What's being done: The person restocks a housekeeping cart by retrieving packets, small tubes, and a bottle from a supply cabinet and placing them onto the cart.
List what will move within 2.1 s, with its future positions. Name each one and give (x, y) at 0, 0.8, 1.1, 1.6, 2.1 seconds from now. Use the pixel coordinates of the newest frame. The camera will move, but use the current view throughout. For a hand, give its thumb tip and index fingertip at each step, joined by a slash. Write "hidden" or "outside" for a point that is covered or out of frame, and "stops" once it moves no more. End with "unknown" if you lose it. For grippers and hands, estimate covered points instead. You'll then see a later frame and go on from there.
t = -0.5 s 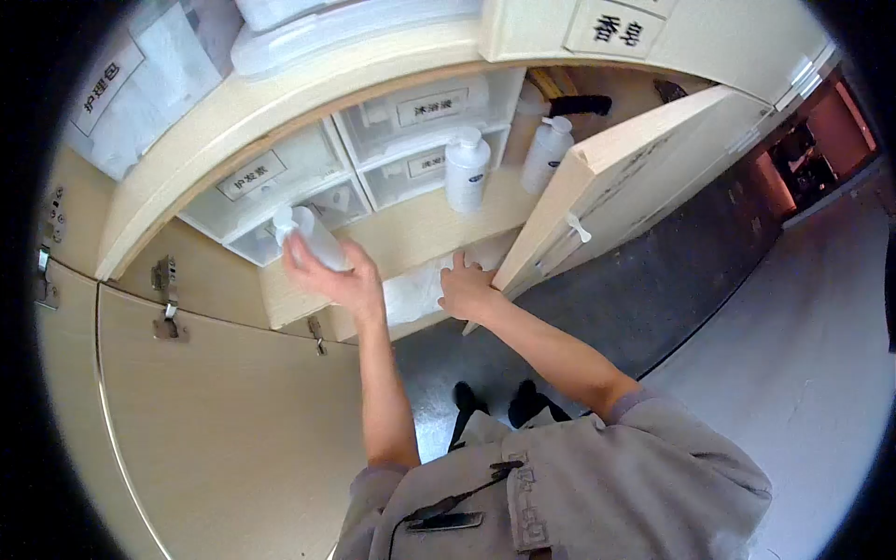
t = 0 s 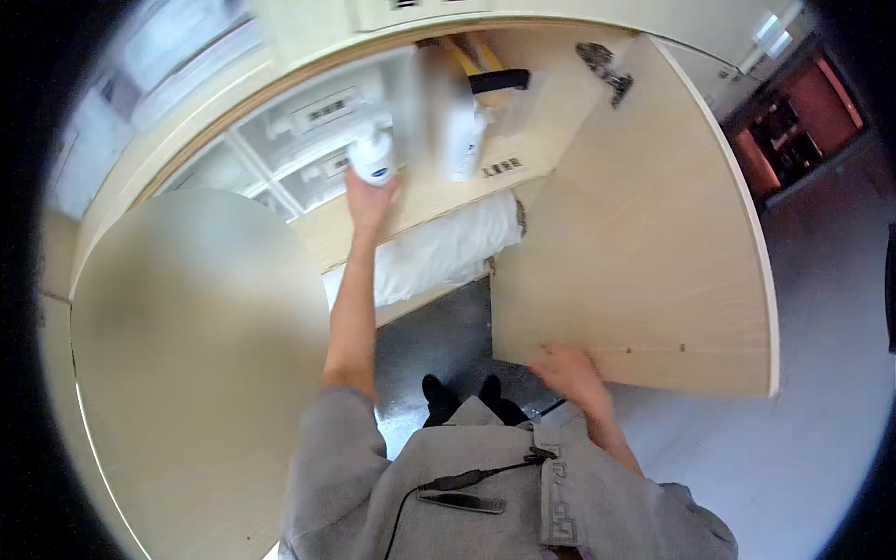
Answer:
light wooden cabinet door: (644, 238) (641, 236) (641, 236) (641, 236) (649, 220)
white pump bottle with blue logo: (371, 158) (432, 149) stops
white pump bottle with blue logo: (463, 140) (473, 134) (487, 143) (519, 328) (561, 420)
left hand: (399, 179)/(363, 160) (419, 180)/(404, 157) (333, 147)/(326, 134) (394, 135)/(390, 118) (747, 434)/(758, 383)
right hand: (533, 365)/(543, 350) (465, 151)/(489, 117) (463, 150)/(504, 122) (505, 334)/(524, 283) (552, 414)/(552, 391)

